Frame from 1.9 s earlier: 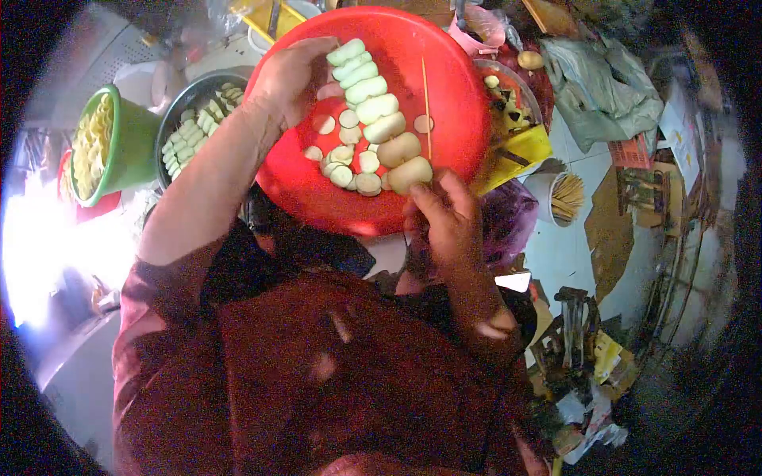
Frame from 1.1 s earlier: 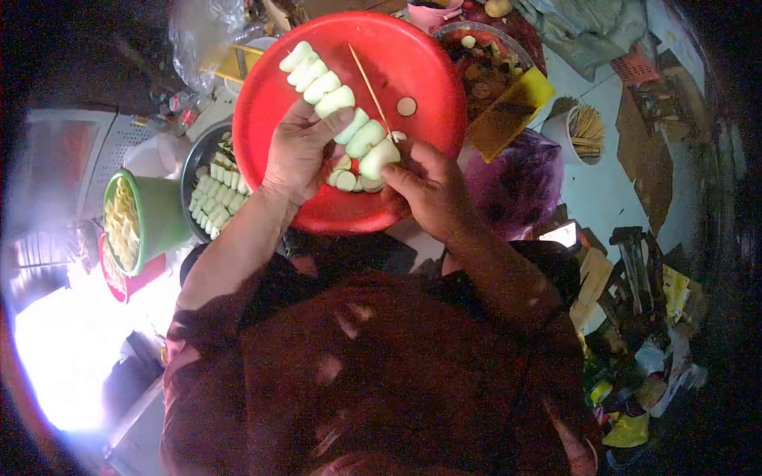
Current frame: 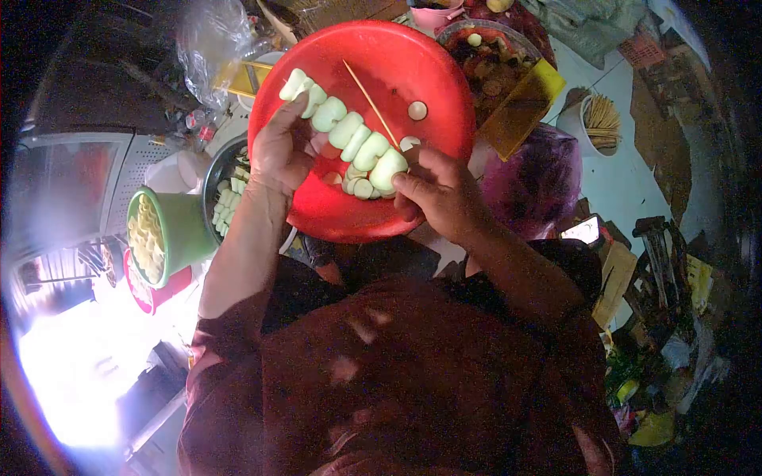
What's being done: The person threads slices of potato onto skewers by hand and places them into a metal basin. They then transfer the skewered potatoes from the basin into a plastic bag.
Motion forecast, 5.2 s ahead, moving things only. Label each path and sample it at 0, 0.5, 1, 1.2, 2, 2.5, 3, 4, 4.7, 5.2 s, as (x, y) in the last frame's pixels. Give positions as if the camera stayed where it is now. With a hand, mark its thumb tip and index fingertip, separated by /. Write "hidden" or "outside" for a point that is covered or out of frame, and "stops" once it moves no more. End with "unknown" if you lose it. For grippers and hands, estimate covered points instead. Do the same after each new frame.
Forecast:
skewer of potato slices: (344, 129) (346, 130) (346, 134) (349, 135) (372, 117) (374, 121) (369, 129) (357, 138) stops
bare bamboo skewer: (371, 105) (374, 104) (371, 108) (374, 107) (401, 88) (400, 90) (394, 98) (380, 104) (381, 108) (377, 110)
small round potato slice: hidden hidden hidden hidden hidden hidden hidden (287, 91) (299, 95) (306, 101)
left hand: (301, 100)/(318, 94) (314, 103)/(327, 96) (281, 94)/(301, 88) (288, 94)/(307, 89) (362, 173)/(362, 157) (349, 157)/(344, 155) (306, 103)/(310, 98) (277, 93)/(276, 83) (286, 90)/(292, 82) (296, 97)/(314, 96)
right hand: (399, 180)/(395, 174) (399, 177)/(395, 171) (399, 185)/(397, 178) (402, 181)/(398, 173) (419, 162)/(419, 171) (422, 166)/(419, 172) (418, 174)/(413, 171) (411, 179)/(411, 183) (414, 182)/(414, 180) (410, 187)/(405, 174)

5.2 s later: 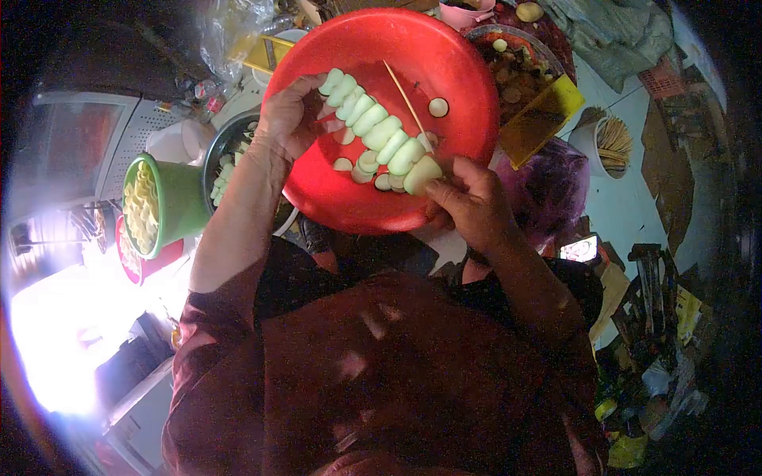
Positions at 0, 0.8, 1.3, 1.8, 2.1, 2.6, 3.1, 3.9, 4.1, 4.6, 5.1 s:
skewer of potato slices: (376, 126) (378, 109) (353, 129) (343, 156) (322, 212) (316, 247) (321, 264) (329, 256) (324, 262) (323, 265) (276, 262)
bare bamboo skewer: (406, 101) (415, 91) (390, 117) (390, 153) (357, 215) (345, 260) (361, 281) (357, 272) (350, 277) (349, 280) (362, 229)
small round potato slice: (331, 82) (331, 66) (289, 88) (267, 121) (245, 197) (243, 234) (249, 247) (264, 231) (262, 239) (263, 243) (204, 232)
left hand: (321, 76)/(339, 77) (373, 115)/(388, 106) (376, 160)/(378, 116) (363, 194)/(359, 154) (345, 246)/(335, 190) (332, 271)/(327, 236) (332, 301)/(327, 261) (315, 278)/(324, 252) (302, 269)/(313, 249) (307, 272)/(307, 252) (288, 293)/(282, 254)
right hand: (429, 185)/(425, 170) (430, 174)/(423, 168) (417, 200)/(414, 195) (417, 228)/(415, 221) (404, 267)/(401, 255) (395, 296)/(391, 282) (394, 314)/(393, 305) (389, 307)/(388, 301) (385, 308)/(384, 303) (384, 308)/(381, 299) (383, 302)/(374, 289)

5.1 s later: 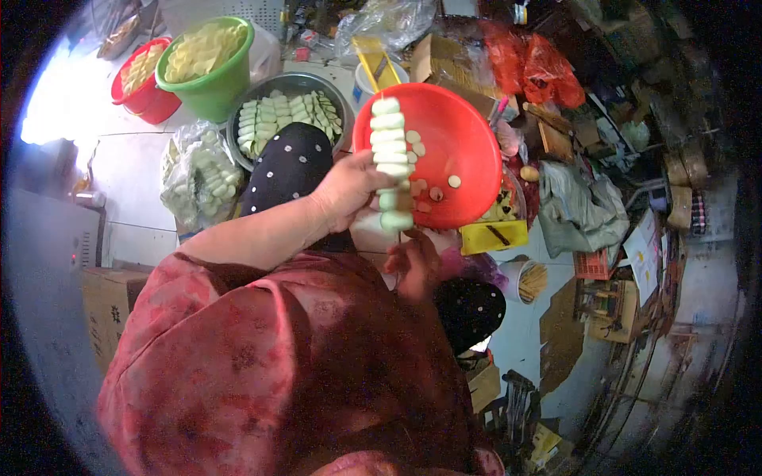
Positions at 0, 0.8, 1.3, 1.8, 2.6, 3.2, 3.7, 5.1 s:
skewer of potato slices: (391, 161) (247, 117) (248, 119) (260, 115) (249, 117) stops
bare bamboo skewer: (410, 203) (434, 204) (426, 202) (442, 213) (450, 204) (426, 166) (413, 167) (413, 167)
small round potato slice: (386, 106) (249, 100) (250, 100) hidden hidden hidden hidden hidden
left hand: (396, 178)/(403, 160) (265, 127)/(257, 120) (267, 128)/(259, 124) (263, 126)/(254, 120) (259, 101)/(261, 92) (389, 119)/(390, 110) (322, 90)/(320, 84) (283, 120)/(272, 101)
right hand: (409, 240)/(403, 231) (403, 243)/(401, 241) (406, 227)/(399, 225) (428, 221)/(423, 217) (461, 224)/(453, 211) (446, 195)/(459, 180) (439, 296)/(422, 255) (484, 280)/(495, 288)

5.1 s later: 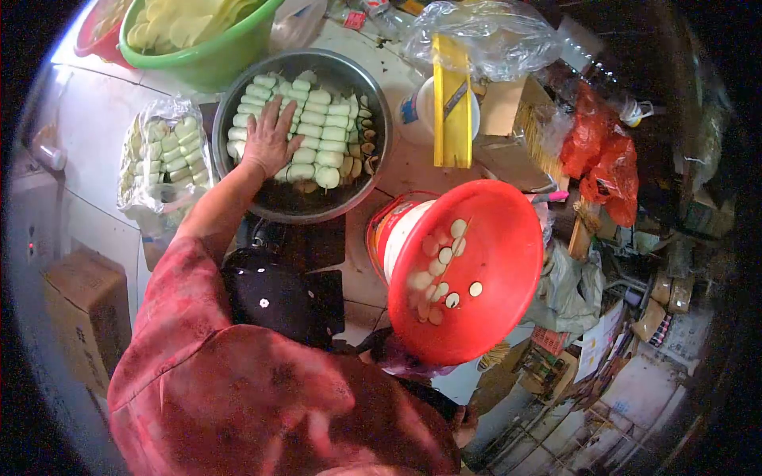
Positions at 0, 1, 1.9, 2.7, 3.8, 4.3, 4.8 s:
left hand: (300, 137)/(292, 102) (299, 183)/(295, 184) (299, 191)/(294, 190) (279, 88)/(282, 81) (351, 120)/(356, 110) (289, 190)/(285, 192) (374, 146)/(377, 150)

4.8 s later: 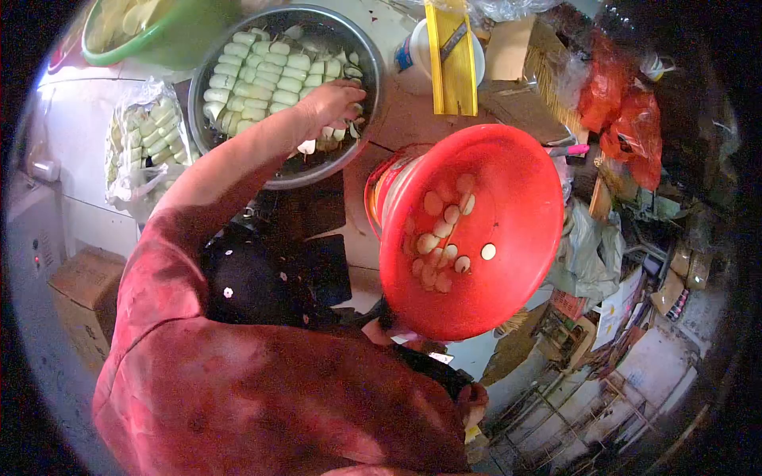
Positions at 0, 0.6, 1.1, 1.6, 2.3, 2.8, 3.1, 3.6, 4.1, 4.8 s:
left hand: (358, 95)/(363, 99) (273, 153)/(267, 150) (229, 41)/(239, 45) (221, 89)/(220, 81) (198, 172)/(201, 162) (109, 172)/(113, 170) (76, 219)/(84, 201) (258, 296)/(268, 271) (263, 341)/(284, 311) (179, 322)/(172, 288)

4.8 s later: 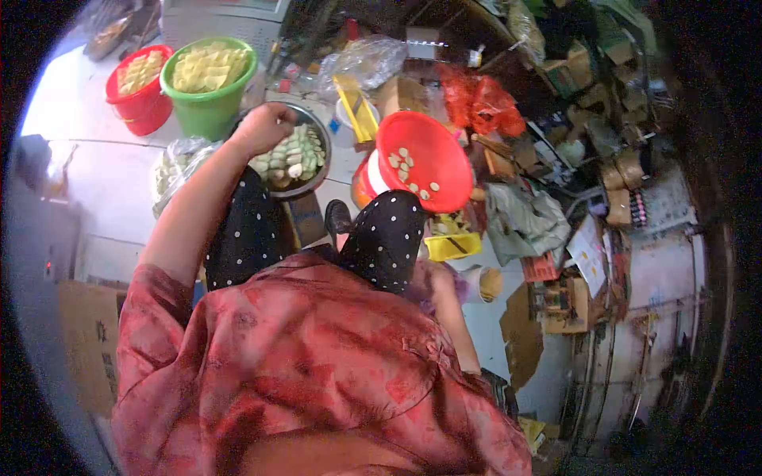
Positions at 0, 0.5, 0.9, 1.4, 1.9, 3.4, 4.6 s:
clear plastic bag of potato skewers: (181, 169) (181, 169) (181, 169) (195, 182) (182, 196) (179, 202) (228, 229)
left hand: (286, 130)/(288, 119) (180, 163)/(172, 152) (202, 165)/(205, 133) (199, 180)/(201, 178) (152, 189)/(156, 190) (133, 199)/(135, 197) (180, 183)/(180, 183)
right hand: (425, 262)/(421, 263) (423, 190)/(419, 186) (415, 169)/(411, 165) (366, 131)/(362, 129) (356, 142)/(352, 140) (205, 152)/(205, 154) (285, 226)/(287, 227)

